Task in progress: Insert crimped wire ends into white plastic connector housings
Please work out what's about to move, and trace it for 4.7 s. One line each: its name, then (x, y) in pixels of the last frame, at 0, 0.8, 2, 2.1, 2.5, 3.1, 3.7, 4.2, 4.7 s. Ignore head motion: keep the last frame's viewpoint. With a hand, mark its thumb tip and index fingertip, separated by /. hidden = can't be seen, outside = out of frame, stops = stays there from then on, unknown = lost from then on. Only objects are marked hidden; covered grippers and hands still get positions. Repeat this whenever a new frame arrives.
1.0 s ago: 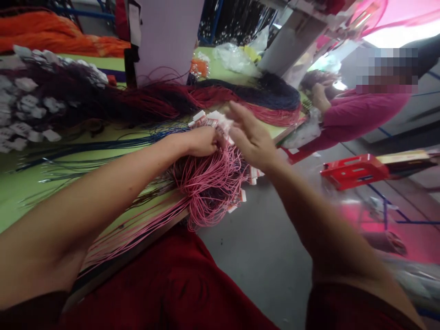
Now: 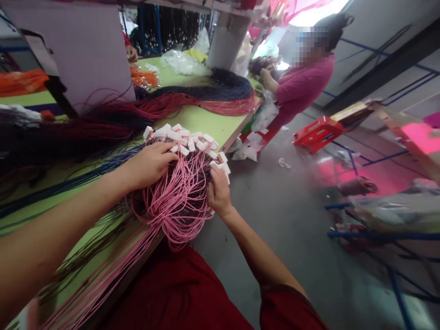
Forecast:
bundle of wire harnesses with white connectors: (180, 182) (184, 183) (164, 169) stops
white and orange connector housing: hidden hidden (31, 302) (29, 300) outside outside (9, 318) outside outside
pink crimped wire: hidden hidden hidden hidden hidden outside (42, 289) (34, 303) (37, 307)
left hand: (166, 161)/(178, 160) (166, 173)/(182, 166) (33, 313)/(27, 294) (22, 316)/(27, 296) outside unknown
right hand: (212, 183)/(208, 169) (219, 178)/(215, 167) (20, 323)/outside (75, 267)/(72, 274) (97, 257)/(101, 256) outside (43, 285)/(41, 291) (34, 303)/(30, 310) (40, 304)/(41, 312)

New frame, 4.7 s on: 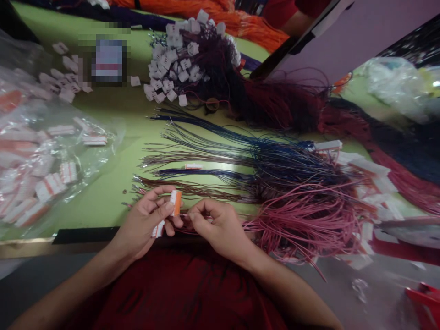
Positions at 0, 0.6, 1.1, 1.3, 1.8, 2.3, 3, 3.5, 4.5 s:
white and orange connector housing: (175, 203) (176, 205) (181, 208) (182, 208) (181, 214) (181, 201) (180, 197) (182, 201) (185, 207)
white and orange connector housing: (158, 229) (160, 225) (163, 227) (163, 229) (161, 237) (161, 231) (162, 221) (164, 224) (165, 223)
pink crimped wire: (191, 215) (186, 217) (221, 248) (222, 249) (223, 255) (222, 247) (220, 235) (222, 241) (220, 252)
brown crimped wire: hidden hidden hidden hidden (210, 190) (178, 221) (196, 192) (196, 194) (193, 201)
left hand: (177, 201)/(173, 190) (178, 206)/(171, 197) (183, 206)/(181, 197) (186, 204)/(181, 189) (185, 210)/(178, 194) (186, 201)/(182, 184) (182, 196)/(180, 186) (184, 199)/(183, 188) (187, 206)/(188, 197)
right hand: (193, 215)/(192, 222) (186, 214)/(185, 225) (207, 184)/(204, 187) (206, 185)/(205, 189) (214, 186)/(212, 191) (183, 224)/(179, 231) (200, 193)/(196, 197) (201, 195)/(198, 198) (195, 201)/(194, 208)

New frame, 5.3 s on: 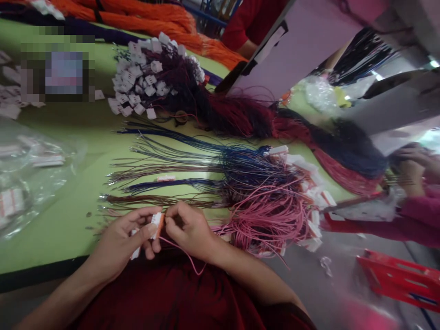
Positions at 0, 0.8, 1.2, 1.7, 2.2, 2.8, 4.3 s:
white and orange connector housing: (157, 225) (155, 225) (154, 226) (162, 222) (152, 213) (150, 212) (146, 189)
white and orange connector housing: (135, 247) (132, 249) (133, 250) (139, 247) (134, 242) (131, 241) (126, 212)
pink crimped wire: (194, 266) (193, 263) (193, 264) (196, 260) (195, 250) (191, 249) (184, 214)
brown crimped wire: (167, 215) (166, 216) (165, 217) (184, 218) hidden hidden hidden
dark purple crimped wire: hidden hidden hidden (195, 181) (171, 202) (168, 205) hidden
left hand: (160, 223)/(159, 212) (155, 224)/(157, 212) (156, 223)/(156, 213) (164, 215)/(156, 196) (155, 211)/(156, 202) (154, 211)/(154, 201) (150, 184)/(152, 180)
right hand: (168, 218)/(168, 223) (169, 217)/(168, 222) (171, 211)/(170, 217) (200, 183)/(195, 186) (173, 203)/(170, 208) (172, 206)/(170, 214) (192, 165)/(188, 168)

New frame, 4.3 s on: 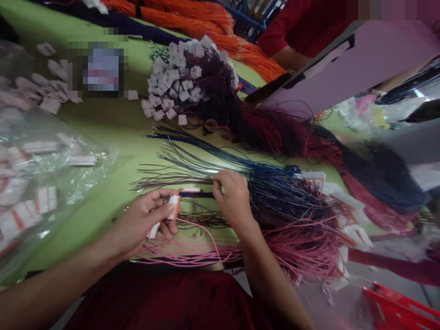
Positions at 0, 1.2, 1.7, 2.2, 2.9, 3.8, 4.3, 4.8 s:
pink crimped wire: (213, 242) (192, 220) (187, 222) (185, 219) (184, 221) (210, 252) (212, 236) (200, 225)
maroon crimped wire: (213, 181) (194, 202) (191, 206) (186, 203) (185, 204) (186, 204) hidden hidden
dark green crimped wire: hidden hidden hidden hidden hidden hidden (213, 174) (230, 165)
right hand: (218, 182)/(213, 184) (200, 205)/(195, 210) (196, 207)/(192, 215) (191, 205)/(187, 213) (189, 205)/(185, 213) (191, 206)/(187, 212) (213, 176)/(208, 179) (233, 167)/(226, 165)

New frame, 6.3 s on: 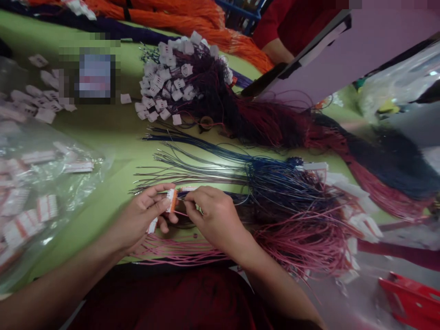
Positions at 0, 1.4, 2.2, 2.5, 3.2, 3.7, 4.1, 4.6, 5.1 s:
white and orange connector housing: (171, 200) (171, 202) (167, 196) (168, 196) (167, 190) (168, 194) (170, 197) stops
pink crimped wire: (183, 214) hidden (204, 219) (208, 225) hidden hidden hidden hidden hidden
blue crimped wire: hidden hidden (225, 139) (235, 133) (160, 206) (185, 196) (182, 198) (180, 196) (178, 195)
right hand: (188, 201)/(185, 206) (181, 202)/(180, 208) (230, 140)/(225, 139) (238, 134)/(235, 133) (175, 197)/(165, 203) (191, 197)/(187, 202) (186, 196)/(186, 204) (183, 200)/(185, 209) (180, 201)/(179, 209)

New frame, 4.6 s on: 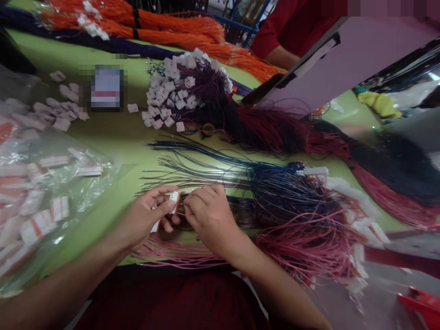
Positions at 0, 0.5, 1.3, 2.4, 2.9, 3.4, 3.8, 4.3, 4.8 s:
white and orange connector housing: (174, 201) (174, 203) (425, 207) (352, 182) hidden hidden hidden hidden hidden
white and orange connector housing: (155, 225) (156, 227) hidden (139, 239) (140, 238) (130, 235) (141, 236) (157, 233) (171, 237)
pink crimped wire: hidden hidden hidden hidden hidden hidden (201, 252) outside (198, 237)
left hand: (180, 199)/(177, 191) (183, 200)/(177, 192) (178, 207)/(176, 194) (140, 239)/(137, 226) (147, 237)/(145, 225) (137, 236)/(132, 225) (146, 235)/(140, 220) (160, 236)/(158, 213) (174, 235)/(172, 220)
right hand: (186, 202)/(187, 212) (183, 204)/(182, 211) (329, 197)/(351, 170) (208, 241)/(208, 248) (364, 210)/(353, 203) (335, 197)/(325, 198) (202, 246)/(201, 251) outside (200, 236)/(196, 238)

